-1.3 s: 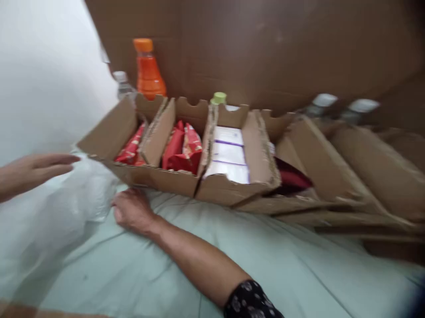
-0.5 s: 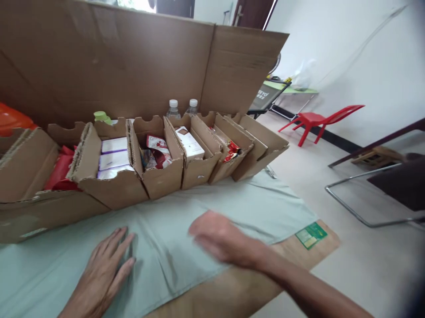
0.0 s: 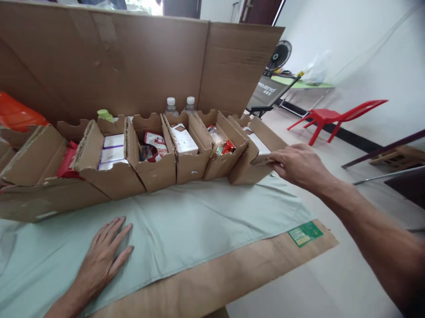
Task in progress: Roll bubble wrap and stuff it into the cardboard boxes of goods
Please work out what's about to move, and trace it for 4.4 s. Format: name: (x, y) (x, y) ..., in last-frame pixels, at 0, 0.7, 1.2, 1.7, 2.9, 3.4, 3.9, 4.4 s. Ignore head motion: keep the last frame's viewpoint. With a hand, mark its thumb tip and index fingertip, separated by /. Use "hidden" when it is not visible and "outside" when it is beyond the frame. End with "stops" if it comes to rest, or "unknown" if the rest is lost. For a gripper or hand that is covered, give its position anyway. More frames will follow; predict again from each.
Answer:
cardboard box with white carton: (259, 150) (162, 210) (197, 189) (206, 183) (200, 178) stops
left hand: (128, 245)/(132, 225) (125, 244)/(128, 227) (158, 235)/(154, 209) (161, 222)/(160, 203) (163, 216)/(162, 199) outside outside unknown
right hand: (269, 163)/(269, 166) (167, 144)/(159, 152) (226, 202)/(228, 195) (235, 190)/(236, 183) unknown

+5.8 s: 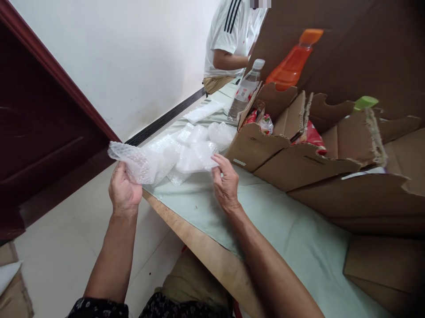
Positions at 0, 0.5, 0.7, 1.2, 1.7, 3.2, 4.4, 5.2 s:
square bubble wrap sheet: (196, 157) (182, 158) (181, 161) (184, 162) (197, 150) (292, 283) outside outside
long bubble wrap sheet: (136, 163) (114, 164) (107, 172) (112, 168) (159, 166) (156, 172) stops
left hand: (124, 159)/(131, 159) (96, 161)/(108, 160) (87, 169)/(94, 164) (92, 166)/(100, 162) (175, 169)/(179, 163) (250, 275)/(258, 272) (273, 290)/(274, 273) outside/(309, 300)
right hand: (213, 167)/(204, 158) (179, 160)/(170, 148) (175, 152)/(172, 157) (201, 141)/(198, 143) (206, 150)/(200, 138) outside/(291, 305) outside outside/(315, 294)

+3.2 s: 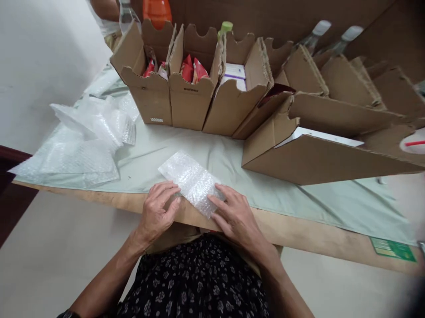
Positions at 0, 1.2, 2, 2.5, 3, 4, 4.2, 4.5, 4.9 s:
square bubble wrap sheet: (191, 181) (238, 193) (233, 201) (234, 201) (236, 207) (256, 233) (253, 228) (245, 222) (240, 217)
left hand: (177, 196)/(182, 191) (199, 197)/(200, 187) (222, 207)/(225, 190) (224, 206)/(225, 188) (213, 240)/(215, 208) (204, 221)/(205, 218) (205, 215)/(201, 215) (201, 205)/(198, 206) (197, 201)/(196, 190)
right hand: (214, 208)/(208, 198) (265, 195)/(264, 182) (228, 200)/(228, 184) (233, 203)/(231, 189) (253, 238)/(245, 227) (269, 256)/(272, 233) (274, 235)/(266, 230) (267, 224)/(260, 218) (255, 205)/(261, 192)

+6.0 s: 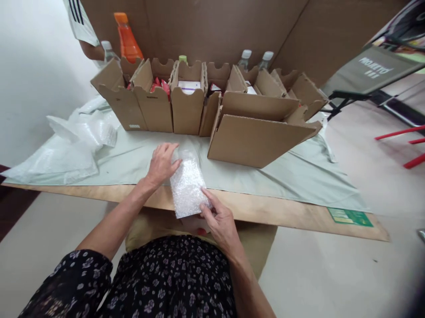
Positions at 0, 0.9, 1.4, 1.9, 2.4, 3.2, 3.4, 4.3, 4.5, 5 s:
square bubble wrap sheet: (188, 181) (191, 182) (192, 180) (196, 184) (198, 191) (204, 183) (198, 184) (343, 97) (273, 94) (236, 115)
left hand: (176, 158)/(177, 146) (178, 197)/(182, 186) (179, 192)/(182, 183) (181, 189)/(186, 186) (196, 187)/(199, 178) (185, 185)/(180, 171) (201, 197)/(203, 186) (223, 125)/(235, 101) (224, 122)/(234, 119) (225, 121)/(234, 119)
right hand: (201, 205)/(197, 190) (198, 198)/(196, 185) (196, 201)/(191, 198) (199, 199)/(200, 190) (199, 198)/(194, 192) (204, 184)/(206, 175) (206, 189)/(206, 181) (338, 98)/(381, 67) (280, 90)/(284, 74) (238, 107)/(232, 107)

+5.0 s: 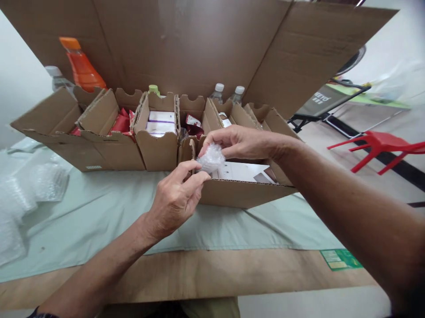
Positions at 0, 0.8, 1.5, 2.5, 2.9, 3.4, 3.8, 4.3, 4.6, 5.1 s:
cardboard box with white carton: (236, 178) (236, 178) (235, 178) (306, 228) (292, 231) (312, 193) (325, 170) (300, 153) (302, 150) (296, 144)
square bubble wrap sheet: (212, 161) (233, 174) (248, 184) (248, 184) (248, 184) hidden hidden hidden hidden hidden
left hand: (198, 179)/(209, 178) (200, 178)/(211, 175) (208, 208)/(195, 175) (235, 223)/(241, 189) (230, 226)/(239, 206) (231, 228)/(240, 205) (233, 228)/(242, 208) (231, 226)/(242, 216) (232, 226)/(242, 218) (232, 226)/(244, 220)
right hand: (212, 161)/(206, 159) (202, 177)/(202, 179) (269, 203)/(263, 190) (313, 289)/(361, 276) (305, 281)/(320, 252) unknown

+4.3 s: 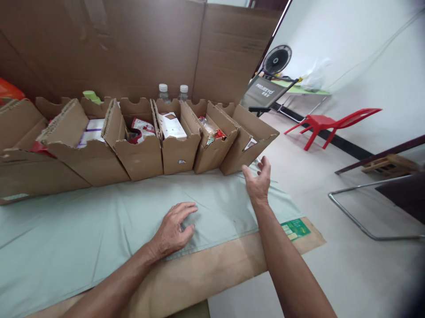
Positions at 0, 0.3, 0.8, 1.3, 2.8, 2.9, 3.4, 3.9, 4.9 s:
cardboard box with snack packets: (214, 137) (214, 137) (214, 137) (214, 145) (148, 168) (147, 168) (148, 166) (142, 169) (124, 179)
long bubble wrap sheet: outside outside outside outside outside outside outside outside (93, 288)
left hand: (189, 224)/(198, 211) (189, 224)/(199, 212) (189, 223)/(200, 215) (185, 216)/(190, 201) (101, 224)/(87, 194) (104, 224)/(90, 194) outside outside (97, 312)/(102, 294)
right hand: (240, 165)/(260, 154) (236, 159)/(255, 149) (233, 163)/(236, 159) (221, 158)/(221, 160) (165, 193)/(177, 185) (163, 193)/(174, 186) (159, 200)/(170, 197) unknown

